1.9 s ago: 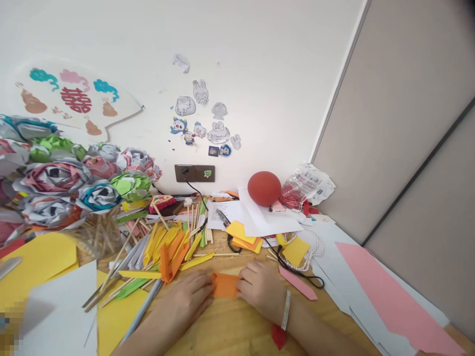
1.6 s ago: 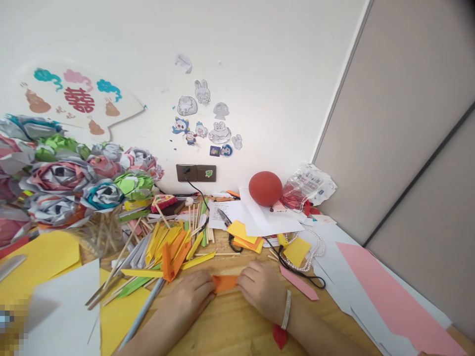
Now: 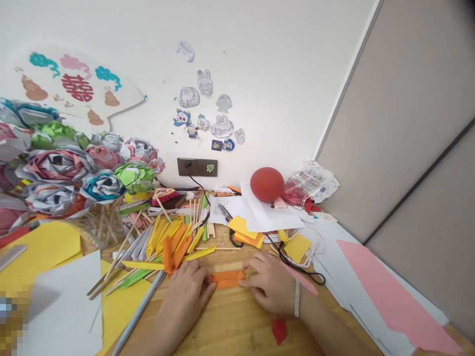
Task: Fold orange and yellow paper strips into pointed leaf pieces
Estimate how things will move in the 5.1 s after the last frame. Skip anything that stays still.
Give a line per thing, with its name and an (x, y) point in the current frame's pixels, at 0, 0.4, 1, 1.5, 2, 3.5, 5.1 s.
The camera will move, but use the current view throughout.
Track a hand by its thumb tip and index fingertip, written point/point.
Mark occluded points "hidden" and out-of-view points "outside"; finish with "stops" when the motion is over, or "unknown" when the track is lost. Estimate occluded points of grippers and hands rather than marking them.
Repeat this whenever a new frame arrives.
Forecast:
orange folded paper strip: (226, 279) (226, 281) (227, 286) (228, 289) (228, 293) (172, 244) (171, 262)
yellow paper strip: (243, 227) (243, 227) (243, 227) (243, 227) (243, 227) (246, 235) (221, 285)
left hand: (211, 280)/(209, 283) (218, 281)/(218, 288) (213, 285)/(211, 290) (214, 291)/(213, 298) (217, 292)/(213, 304) (177, 274)/(190, 266) unknown
right hand: (251, 286)/(239, 287) (233, 286)/(232, 285) (237, 279)/(237, 278) (230, 291)/(233, 286) (231, 291)/(232, 293) (259, 249)/(252, 241) (238, 285)/(225, 280)

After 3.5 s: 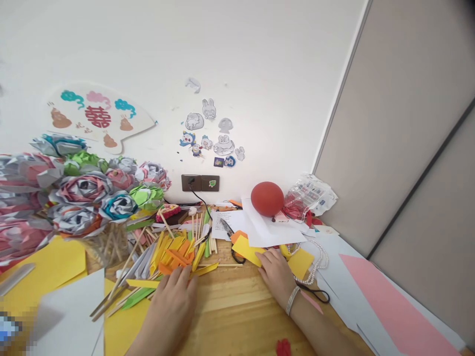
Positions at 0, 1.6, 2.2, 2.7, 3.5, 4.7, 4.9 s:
orange folded paper strip: (177, 261) (174, 279) stops
yellow paper strip: (249, 250) (224, 304) stops
right hand: (262, 265)/(254, 257) (242, 305)/(229, 299) (239, 318)/(230, 305) (240, 314)/(231, 307) (243, 309)/(237, 310) (244, 315)/(240, 316) (243, 322)/(236, 315)

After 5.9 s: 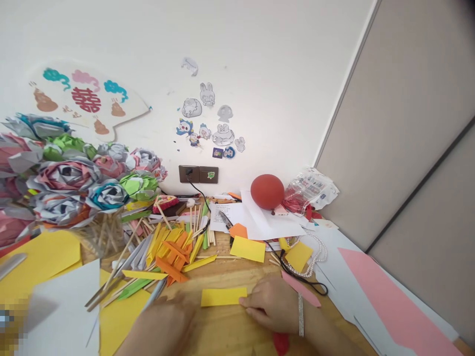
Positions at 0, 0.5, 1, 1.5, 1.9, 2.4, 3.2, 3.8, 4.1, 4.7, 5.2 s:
yellow paper strip: (224, 297) (223, 301) (224, 304) (224, 301) (226, 301) (227, 299) (227, 296) (227, 293) (227, 294) (226, 296) (233, 291)
left hand: (176, 311)/(190, 313) (208, 303)/(218, 305) (215, 324)/(227, 325) (215, 329)/(222, 336) (217, 318)/(223, 330) (221, 310)/(222, 321) (224, 309)/(222, 319) (223, 309)/(222, 314) (223, 309)/(221, 314) (221, 306)/(212, 307) (211, 309)/(226, 309)
right hand: (248, 308)/(243, 309) (242, 302)/(231, 300) (239, 313)/(235, 320) (235, 322)/(236, 322) (232, 318)/(232, 315) (232, 316)/(233, 313) (227, 320)/(233, 312) (226, 331)/(233, 308) (229, 330)/(234, 307) (226, 334)/(232, 298) (252, 296)/(247, 275)

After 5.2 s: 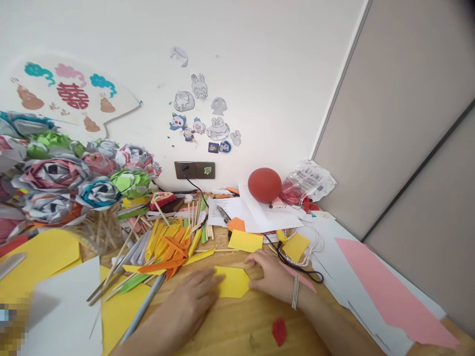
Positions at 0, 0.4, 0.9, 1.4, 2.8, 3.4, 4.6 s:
left hand: (210, 299)/(224, 299) (221, 315)/(237, 301) (203, 309)/(232, 299) (217, 302)/(223, 312) (222, 294)/(220, 305) (222, 289)/(223, 296) (225, 286)/(223, 293)
right hand: (250, 286)/(245, 266) (241, 296)/(232, 289) (240, 283)/(231, 288) (233, 294)/(233, 295) (228, 301)/(232, 292) (230, 295)/(234, 292) (226, 304)/(232, 289)

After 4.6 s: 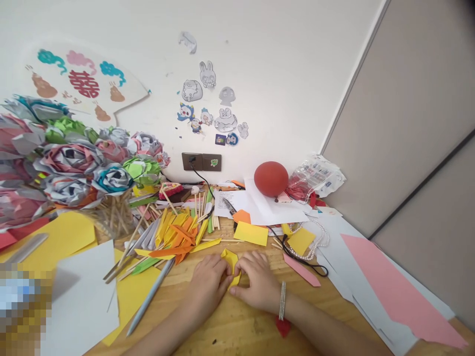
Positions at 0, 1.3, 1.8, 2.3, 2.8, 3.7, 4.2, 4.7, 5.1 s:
yellow paper strip: (232, 268) (233, 270) (232, 268) (231, 265) (232, 264) (230, 263) (231, 265) (232, 265) (230, 283)
left hand: (230, 273)/(229, 279) (214, 266)/(225, 261) (221, 273)/(214, 283) (218, 268)/(216, 278) (217, 266)/(216, 274) (211, 283)/(222, 279) (209, 285)/(221, 281) (212, 282)/(219, 285) (221, 290)/(232, 276)
right hand: (231, 290)/(237, 276) (242, 288)/(239, 266) (245, 275)/(245, 273) (244, 271)/(244, 273) (240, 265)/(245, 268) (240, 265)/(247, 269) (245, 273)/(233, 276) (257, 269)/(244, 270) (241, 283)/(231, 283)

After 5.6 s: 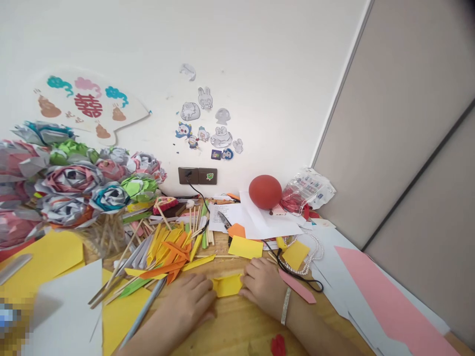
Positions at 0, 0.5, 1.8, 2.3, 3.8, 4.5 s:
left hand: (214, 298)/(215, 299) (215, 287)/(215, 295) (214, 283)/(213, 291) (213, 285)/(218, 290) (216, 293)/(217, 296) (222, 294)/(217, 307)
right hand: (238, 292)/(245, 284) (239, 280)/(243, 284) (249, 289)/(235, 290) (243, 292)/(238, 293) (230, 296)/(230, 287) (232, 293)/(227, 297)

